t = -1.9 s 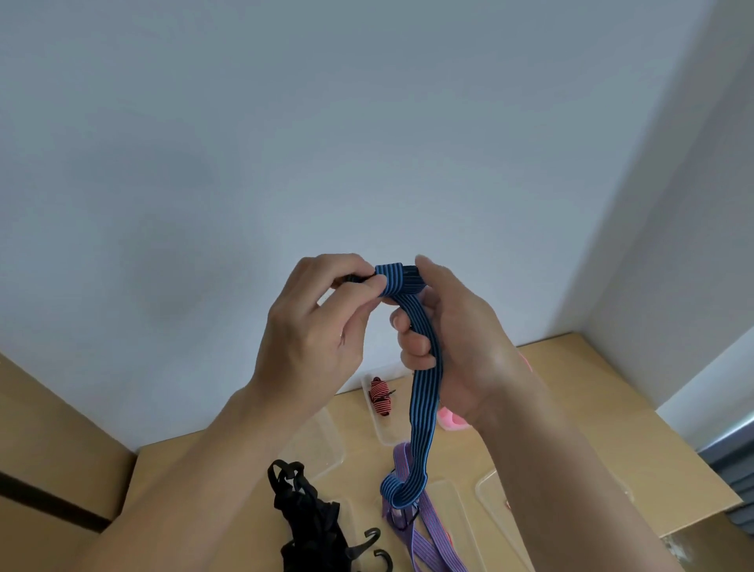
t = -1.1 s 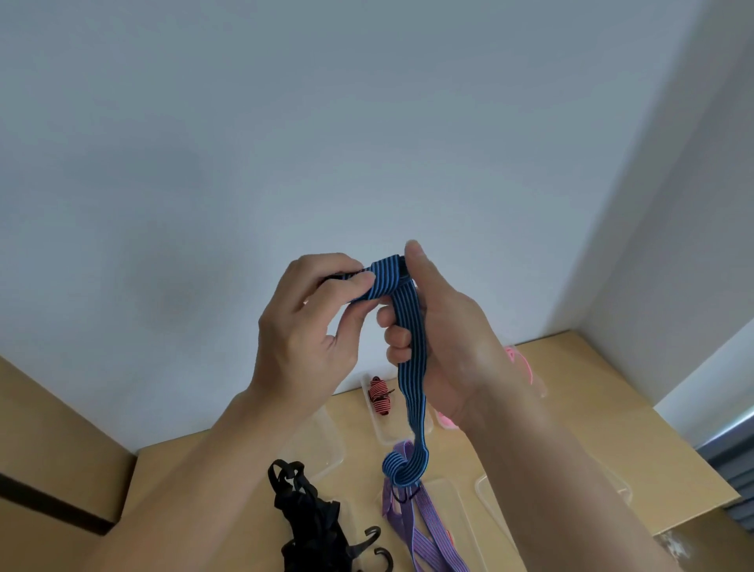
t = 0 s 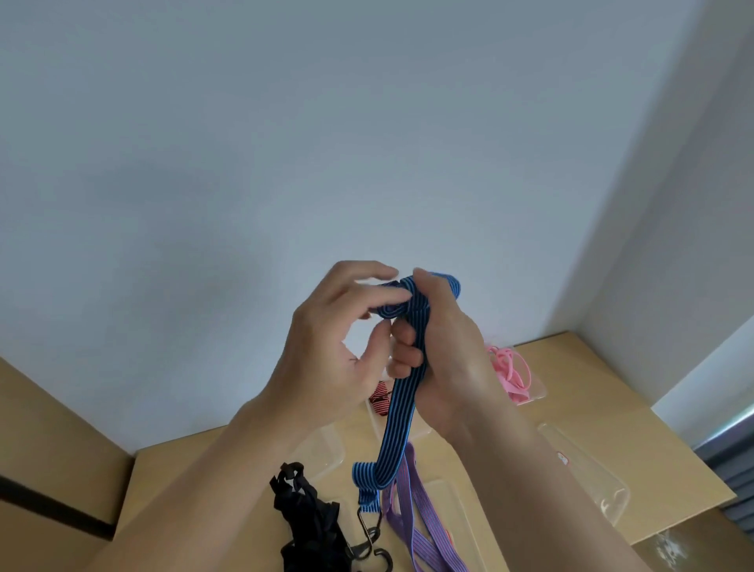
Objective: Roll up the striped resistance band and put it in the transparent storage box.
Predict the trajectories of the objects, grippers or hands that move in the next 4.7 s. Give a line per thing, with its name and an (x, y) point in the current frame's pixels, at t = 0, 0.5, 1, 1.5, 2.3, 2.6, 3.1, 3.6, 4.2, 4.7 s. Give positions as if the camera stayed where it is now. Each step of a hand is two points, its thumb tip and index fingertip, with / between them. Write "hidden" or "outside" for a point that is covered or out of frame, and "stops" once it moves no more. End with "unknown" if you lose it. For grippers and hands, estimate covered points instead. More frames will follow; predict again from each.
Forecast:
blue and black striped band: (415, 309) (409, 293) (399, 291) (393, 294) (395, 293) (403, 319) (411, 302) (392, 285) (377, 309) (396, 298)
left hand: (384, 315)/(401, 287) (384, 299)/(375, 272) (367, 293)/(364, 263) (368, 286)/(368, 289) (377, 299)/(370, 275) (369, 304)/(383, 290) (390, 295)/(416, 289) (394, 303)/(392, 246) (374, 328)/(378, 293) (402, 310)/(395, 269)
right hand: (407, 277)/(399, 311) (431, 259)/(388, 300) (426, 252)/(375, 321) (409, 271)/(369, 326) (402, 274)/(376, 322) (399, 275)/(391, 327) (381, 302)/(409, 356) (359, 324)/(382, 351) (389, 323)/(393, 288) (421, 297)/(439, 255)

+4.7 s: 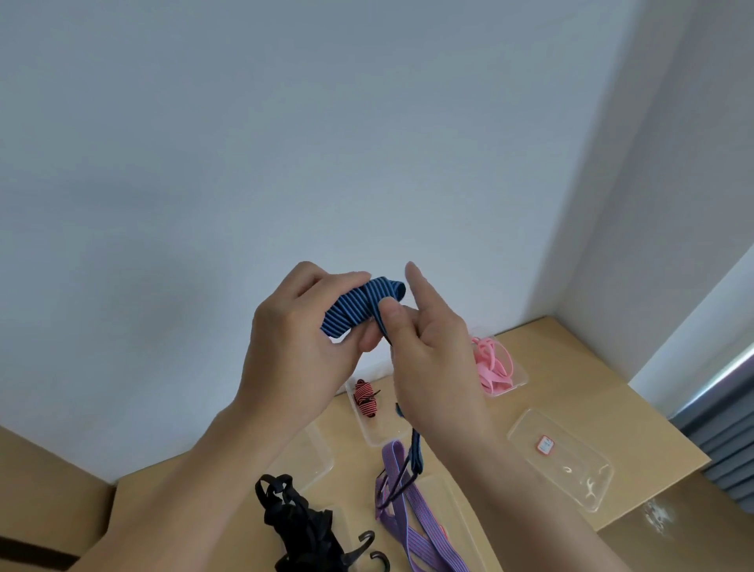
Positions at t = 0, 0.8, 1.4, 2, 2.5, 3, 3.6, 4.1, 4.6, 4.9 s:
blue and black striped band: (364, 303) (351, 337) (343, 339) (337, 345) (336, 351) (335, 354) (335, 342) (369, 339) (347, 329) (353, 315)
left hand: (371, 315)/(361, 274) (360, 329)/(374, 311) (376, 308)/(361, 323) (346, 300)/(353, 330) (352, 312)/(348, 325) (355, 321)/(340, 319) (378, 316)/(339, 316) (404, 317)/(396, 293) (367, 326)/(384, 295) (364, 328)/(370, 246)
right hand: (388, 301)/(404, 256) (363, 320)/(371, 334) (362, 325)/(378, 348) (344, 344)/(365, 345) (359, 348)/(388, 332) (362, 326)/(363, 355) (393, 310)/(383, 359) (425, 300)/(419, 349) (407, 310)/(379, 339) (409, 273)/(370, 295)

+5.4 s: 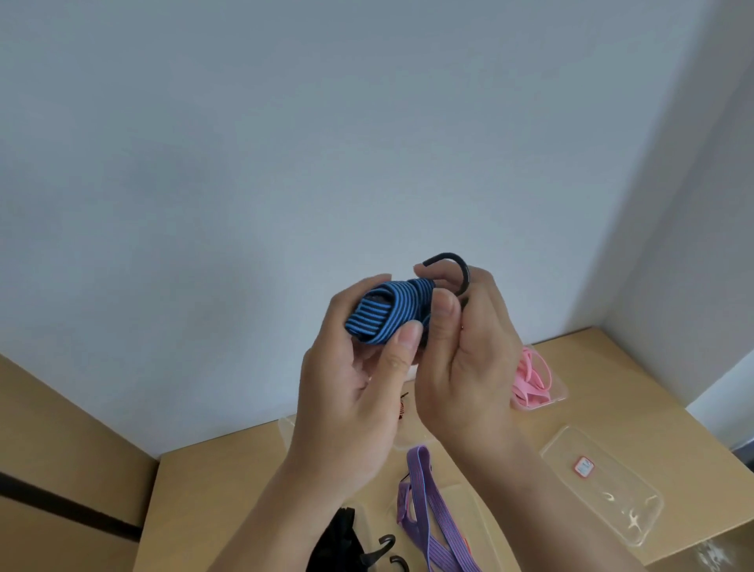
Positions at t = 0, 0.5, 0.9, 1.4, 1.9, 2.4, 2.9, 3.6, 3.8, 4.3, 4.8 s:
blue and black striped band: (390, 310) (370, 302) (372, 305) (370, 297) (371, 308) (381, 323) (394, 331) (397, 365) (409, 378) (428, 400) (411, 390)
left hand: (407, 325)/(395, 280) (372, 317)/(376, 260) (375, 320)/(383, 270) (378, 315)/(378, 265) (377, 317)/(376, 276) (394, 337)/(395, 291) (404, 353)/(399, 304) (388, 359)/(390, 337) (396, 366)/(400, 355) (389, 396)/(396, 388) (397, 415)/(393, 384)
right hand: (454, 285)/(427, 295) (408, 292)/(394, 334) (404, 306)/(390, 344) (398, 309)/(400, 352) (434, 254)/(378, 297) (403, 291)/(375, 321) (426, 310)/(388, 327) (411, 350)/(399, 361) (411, 404)/(403, 351) (426, 422)/(418, 370) (425, 400)/(409, 382)

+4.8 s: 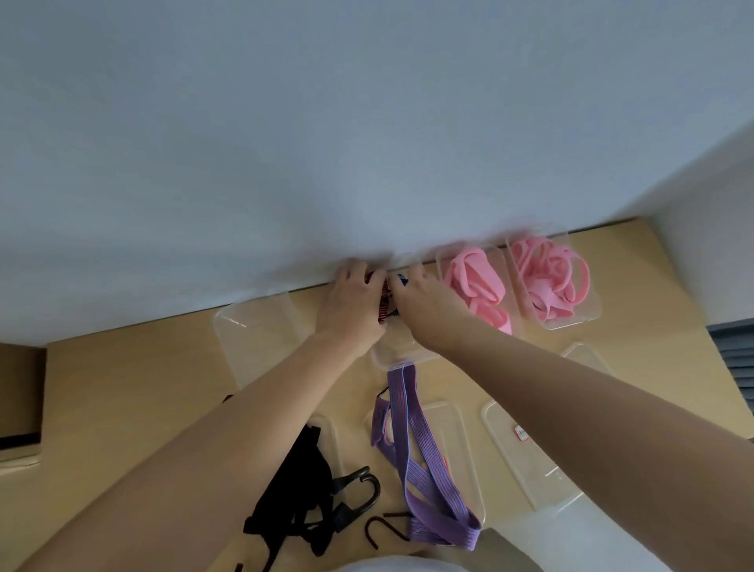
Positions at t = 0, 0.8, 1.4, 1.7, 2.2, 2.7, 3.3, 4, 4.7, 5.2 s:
blue and black striped band: (399, 282) (403, 303) (406, 320) (410, 306) stops
purple striped band: (418, 460) (418, 460) (418, 460) (418, 460) (418, 460) (415, 467) (421, 460) (467, 488) (548, 571) outside
left hand: (381, 319)/(379, 277) (393, 328)/(376, 272) (385, 348)/(358, 304) (382, 405)/(360, 367) (369, 486)/(364, 497) (369, 431)/(373, 433) (400, 423)/(403, 408) (462, 416)/(505, 414) outside unknown
right hand: (422, 307)/(402, 278) (404, 321)/(402, 284) (424, 310)/(413, 303) (412, 360)/(413, 347) (434, 462)/(429, 462) (407, 463)/(396, 475) (405, 425)/(397, 418) (511, 396)/(470, 400) outside outside

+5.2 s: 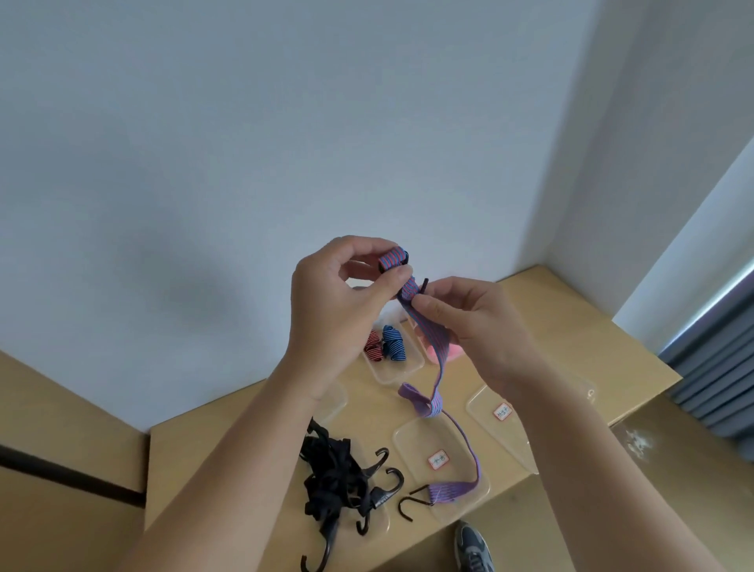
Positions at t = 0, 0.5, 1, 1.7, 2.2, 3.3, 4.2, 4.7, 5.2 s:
purple striped band: (426, 321) (424, 318) (450, 280) (434, 237) (423, 244) (423, 251) (390, 222) (393, 238) (390, 235)
left hand: (406, 271)/(398, 252) (429, 299)/(409, 281) (440, 252)/(437, 245) (437, 225)/(427, 224) (412, 219)/(424, 241) (418, 231)/(416, 211) (372, 199)/(371, 208) (395, 238)/(390, 236) (391, 213)/(375, 213)
right hand: (418, 302)/(417, 307) (423, 275)/(420, 262) (453, 265)/(437, 271) (460, 224)/(437, 223) (448, 233)/(432, 219) (418, 218)/(430, 222) (420, 222)/(408, 210) (413, 215)/(421, 219) (410, 229)/(397, 220)

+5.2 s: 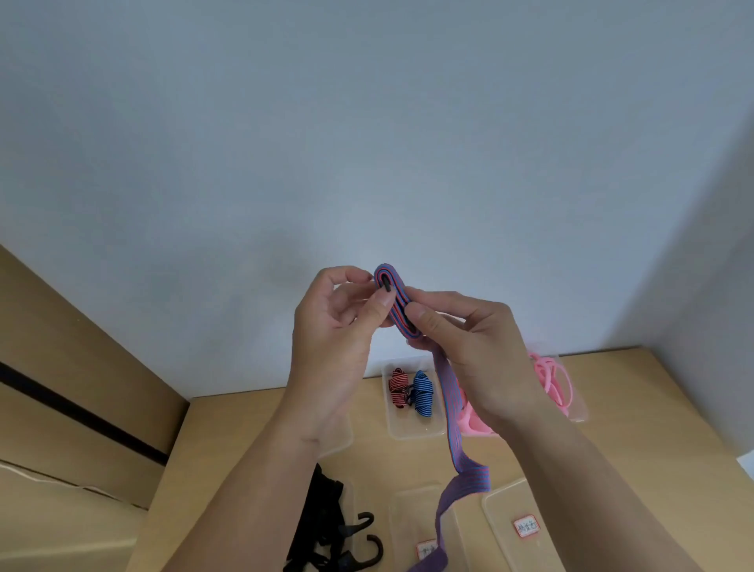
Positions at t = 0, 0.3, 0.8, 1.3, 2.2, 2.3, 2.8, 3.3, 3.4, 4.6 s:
purple striped band: (398, 304) (398, 312) (442, 316) (463, 348) (438, 281) (434, 285) (419, 279) (417, 291) (417, 290) (406, 289)
left hand: (390, 288)/(375, 282) (397, 308)/(390, 264) (443, 343)/(417, 342) (451, 339)/(447, 300) (425, 276)/(413, 256) (416, 287)/(417, 268) (398, 291)/(390, 262) (371, 290)/(389, 276) (385, 309)/(395, 284) (395, 261)/(379, 270)
right hand: (414, 308)/(402, 293) (419, 320)/(404, 312) (451, 284)/(437, 287) (438, 287)/(445, 304) (447, 253)/(414, 303) (436, 254)/(417, 301) (410, 267)/(411, 317) (412, 258)/(405, 294) (411, 268)/(399, 299) (418, 262)/(376, 299)

